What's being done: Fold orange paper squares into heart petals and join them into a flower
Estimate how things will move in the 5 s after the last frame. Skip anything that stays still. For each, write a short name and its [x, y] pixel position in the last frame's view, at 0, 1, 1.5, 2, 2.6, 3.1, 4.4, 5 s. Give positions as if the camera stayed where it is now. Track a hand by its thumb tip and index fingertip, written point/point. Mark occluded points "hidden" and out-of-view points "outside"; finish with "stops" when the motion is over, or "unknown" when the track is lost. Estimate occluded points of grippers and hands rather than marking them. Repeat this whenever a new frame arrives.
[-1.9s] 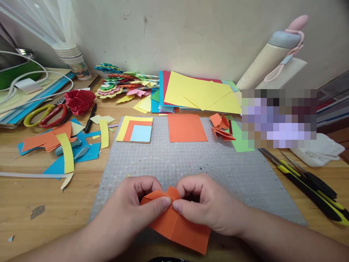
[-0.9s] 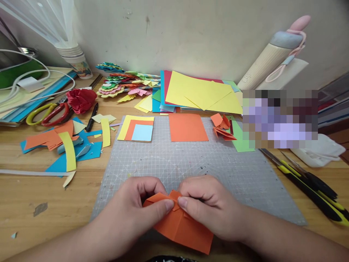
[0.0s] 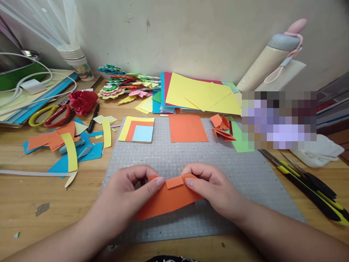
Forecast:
folded orange paper: [171, 196] [171, 206] [174, 204] [172, 206] [173, 208] [172, 222] [182, 197] [174, 191]
left hand: [166, 178]/[158, 196] [173, 195]/[168, 202] [172, 190]/[171, 201] [171, 190]/[166, 206] [172, 193]/[166, 207] [173, 209]/[167, 218] [173, 189]/[164, 197] [170, 180]/[166, 187]
right hand: [184, 181]/[189, 192] [178, 194]/[188, 201] [178, 194]/[186, 204] [178, 195]/[187, 207] [178, 198]/[187, 210] [178, 208]/[188, 216] [175, 192]/[170, 192] [179, 179]/[175, 188]

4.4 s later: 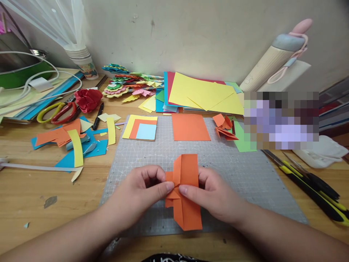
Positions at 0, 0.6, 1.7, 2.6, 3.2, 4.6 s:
folded orange paper: [185, 192] [177, 186] [178, 201] [177, 201] [177, 204] [180, 195]
left hand: [176, 184]/[167, 192] [174, 175]/[170, 183] [177, 192]/[175, 198] [179, 190]/[174, 200] [179, 193]/[170, 203] [170, 175]/[167, 188]
right hand: [178, 187]/[173, 187] [183, 175]/[178, 184] [182, 187]/[190, 199] [183, 188]/[194, 201] [182, 193]/[194, 205] [180, 184]/[174, 188]

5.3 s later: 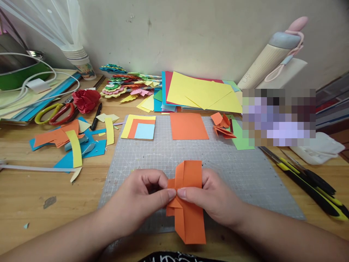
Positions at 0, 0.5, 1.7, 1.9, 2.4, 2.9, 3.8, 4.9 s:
folded orange paper: [188, 203] [189, 190] [195, 186] [195, 186] [195, 187] [195, 187] [192, 188] [191, 190]
left hand: [176, 191]/[166, 204] [176, 183]/[172, 193] [177, 186]/[174, 195] [178, 187]/[175, 193] [179, 189]/[174, 195] [179, 187]/[174, 197] [175, 189]/[164, 205] [172, 191]/[167, 200]
right hand: [178, 192]/[179, 204] [180, 178]/[179, 185] [181, 178]/[182, 181] [181, 178]/[183, 183] [182, 179]/[185, 183] [180, 179]/[184, 184] [177, 194]/[182, 196] [177, 192]/[183, 199]

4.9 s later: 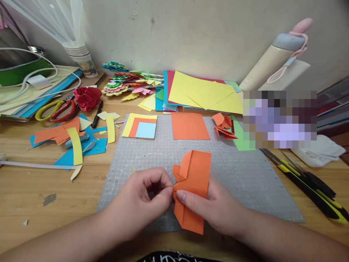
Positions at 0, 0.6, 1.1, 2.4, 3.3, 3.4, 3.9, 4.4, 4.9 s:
folded orange paper: [193, 190] [193, 190] [194, 191] [192, 203] [192, 205] [189, 206] [191, 198] [191, 201] [193, 205]
left hand: [173, 191]/[169, 199] [172, 192]/[171, 199] [180, 192]/[174, 197] [179, 198]/[161, 215] [177, 189]/[170, 199] [177, 185]/[170, 192] [173, 176]/[166, 187] [175, 182]/[168, 190] [178, 189]/[169, 197]
right hand: [178, 192]/[184, 199] [177, 194]/[180, 202] [179, 195]/[170, 205] [181, 206]/[182, 209] [180, 190]/[181, 198] [178, 190]/[178, 197] [177, 189]/[175, 198] [178, 192]/[175, 201] [177, 196]/[178, 208]

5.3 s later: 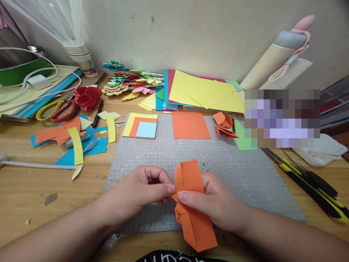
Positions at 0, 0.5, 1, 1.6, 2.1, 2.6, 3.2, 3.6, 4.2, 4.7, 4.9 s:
folded orange paper: [194, 205] [194, 206] [195, 211] [192, 206] [189, 211] [190, 202] [195, 204] stops
left hand: [177, 188]/[169, 195] [177, 186]/[170, 199] [179, 188]/[169, 204] [176, 189]/[167, 203] [168, 194]/[160, 204] [173, 183]/[173, 192] [178, 185]/[177, 190] [184, 191]/[177, 195] [182, 186]/[175, 190] [181, 185]/[176, 193] [182, 185]/[173, 197]
right hand: [178, 195]/[177, 207] [178, 197]/[181, 205] [180, 199]/[183, 204] [178, 192]/[187, 201] [178, 199]/[186, 212] [181, 186]/[180, 199] [182, 186]/[182, 198] [183, 193]/[189, 198] [183, 188]/[180, 204] [183, 189]/[176, 207] [183, 188]/[183, 207]

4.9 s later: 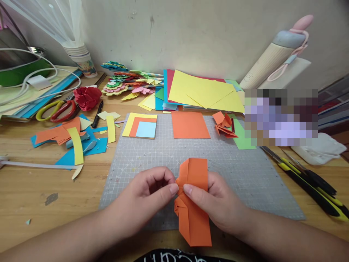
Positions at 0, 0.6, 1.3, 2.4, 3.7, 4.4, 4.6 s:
folded orange paper: [194, 202] [195, 207] [191, 199] [190, 196] [192, 201] [192, 208] [188, 212]
left hand: [181, 184]/[173, 196] [180, 187]/[174, 203] [181, 186]/[176, 189] [181, 186]/[175, 188] [179, 184]/[175, 192] [179, 188]/[168, 205] [176, 194]/[162, 210]
right hand: [182, 187]/[182, 206] [186, 190]/[177, 203] [181, 184]/[183, 200] [179, 184]/[182, 199] [179, 187]/[173, 202] [182, 193]/[183, 204] [181, 201]/[180, 210]

